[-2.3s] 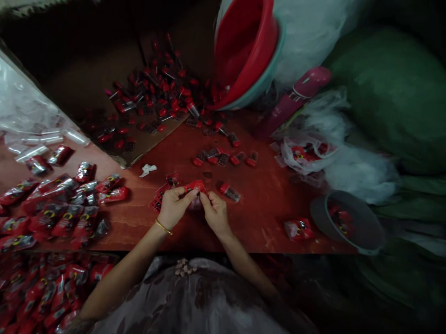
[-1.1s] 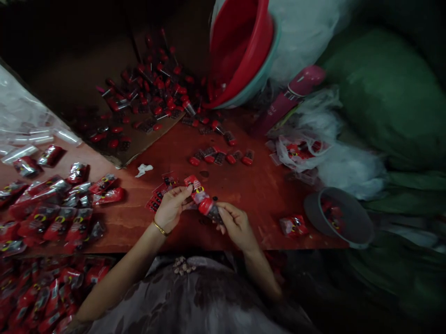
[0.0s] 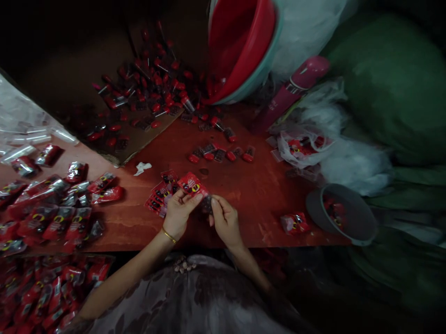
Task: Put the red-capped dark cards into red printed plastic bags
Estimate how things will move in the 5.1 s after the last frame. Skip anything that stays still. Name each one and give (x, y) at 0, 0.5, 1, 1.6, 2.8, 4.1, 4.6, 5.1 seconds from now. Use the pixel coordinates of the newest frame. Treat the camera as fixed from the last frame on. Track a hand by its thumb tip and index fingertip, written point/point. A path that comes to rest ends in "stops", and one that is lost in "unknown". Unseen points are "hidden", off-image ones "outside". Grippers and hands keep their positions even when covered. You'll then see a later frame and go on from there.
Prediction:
red printed plastic bag: (193, 187) (187, 188) (186, 188) (102, 190) hidden hidden hidden hidden
red-capped dark card: (204, 201) (195, 198) (192, 199) (108, 193) hidden hidden hidden hidden
red printed plastic bag: hidden hidden hidden hidden (181, 182) (196, 183) (198, 187) (196, 190)
left hand: (204, 196)/(196, 189) (200, 192)/(198, 193) (197, 194)/(199, 206) (86, 185)/(102, 183) (183, 187)/(179, 176) (196, 184)/(194, 188) (203, 187)/(202, 188) (198, 185)/(193, 191)
right hand: (214, 199)/(206, 200) (204, 201)/(199, 197) (200, 199)/(196, 201) (187, 159)/(193, 145) (189, 189)/(188, 199) (206, 187)/(203, 198) (208, 190)/(206, 199) (229, 182)/(243, 184)

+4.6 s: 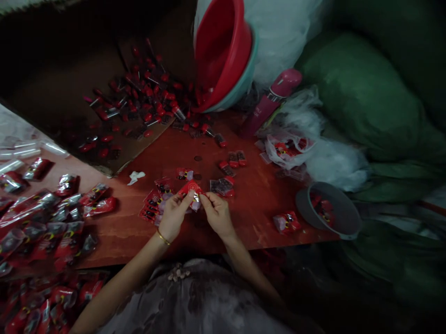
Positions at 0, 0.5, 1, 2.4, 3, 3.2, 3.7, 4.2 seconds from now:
red printed plastic bag: (192, 193) (189, 196) (189, 196) (189, 194) (171, 195) (180, 197) (101, 215) hidden
red-capped dark card: (226, 183) (230, 183) (221, 201) (195, 208) (180, 208) (185, 210) (111, 216) hidden
left hand: (196, 193)/(196, 194) (191, 191)/(186, 198) (190, 191)/(189, 195) (192, 198)/(202, 206) (185, 196)/(190, 198) (191, 205)/(198, 210) (108, 209)/(122, 211) (168, 195)/(163, 184)
right hand: (201, 195)/(200, 205) (222, 186)/(236, 188) (224, 203)/(220, 202) (201, 206)/(195, 211) (189, 213)/(184, 215) (191, 218)/(190, 220) (191, 201)/(193, 198) (209, 200)/(209, 191)

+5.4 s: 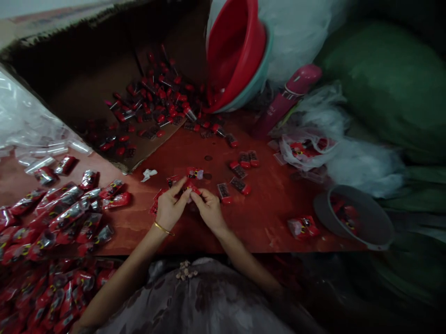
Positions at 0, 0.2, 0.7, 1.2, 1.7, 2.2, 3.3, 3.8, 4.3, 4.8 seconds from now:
red printed plastic bag: (191, 189) (193, 186) (196, 183) (202, 190) (194, 186) (195, 192) (199, 191) (195, 187) (194, 188) (192, 189)
red-capped dark card: (224, 193) (224, 193) (224, 193) (224, 193) (224, 193) (215, 196) (212, 209) (206, 201) (202, 200) (201, 201)
left hand: (189, 190)/(187, 178) (190, 189)/(189, 184) (193, 195)/(192, 196) (189, 192)/(190, 182) (195, 188)/(194, 187) (192, 184)/(190, 189) (206, 199)/(204, 197) (204, 197)/(203, 197) (207, 195)/(205, 198) (201, 199)/(205, 207)
right hand: (192, 193)/(190, 196) (200, 191)/(197, 199) (206, 187)/(201, 196) (211, 187)/(209, 200) (204, 191)/(197, 195) (222, 197)/(217, 190) (220, 206)/(216, 211) (215, 200)/(211, 202) (209, 201)/(205, 202) (209, 198)/(205, 202)

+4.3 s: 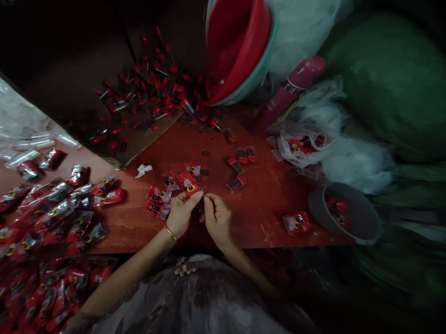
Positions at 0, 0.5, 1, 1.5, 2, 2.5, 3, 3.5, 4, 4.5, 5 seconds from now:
red printed plastic bag: (190, 186) (189, 187) (182, 187) (163, 193) (96, 173) stops
red-capped dark card: (199, 198) (197, 198) (193, 200) (175, 197) hidden hidden hidden hidden hidden hidden hidden
red printed plastic bag: (190, 198) (190, 198) (190, 198) (190, 198) (190, 198) (193, 188) (193, 188) (196, 189) (195, 189) (197, 195) (197, 193)
red-capped dark card: (236, 184) (236, 184) (236, 184) (236, 184) (224, 192) (232, 188) (229, 189) (229, 189) (238, 197) (221, 214) (212, 206)
left hand: (204, 193)/(202, 196) (198, 197)/(202, 204) (192, 191)/(195, 199) (175, 199)/(177, 204) (180, 193)/(175, 182) (197, 185)/(198, 178) (199, 193)/(196, 200) (196, 189)/(190, 192) (195, 189)/(191, 192) (197, 192)/(195, 196) (201, 197)/(198, 197)
right hand: (206, 198)/(202, 200) (206, 196)/(202, 199) (195, 208)/(195, 204) (191, 200)/(192, 203) (215, 195)/(222, 184) (211, 199)/(212, 190) (202, 195)/(204, 207) (212, 188)/(208, 192) (232, 201)/(242, 195) (229, 214)/(222, 206) (220, 208)/(215, 200)

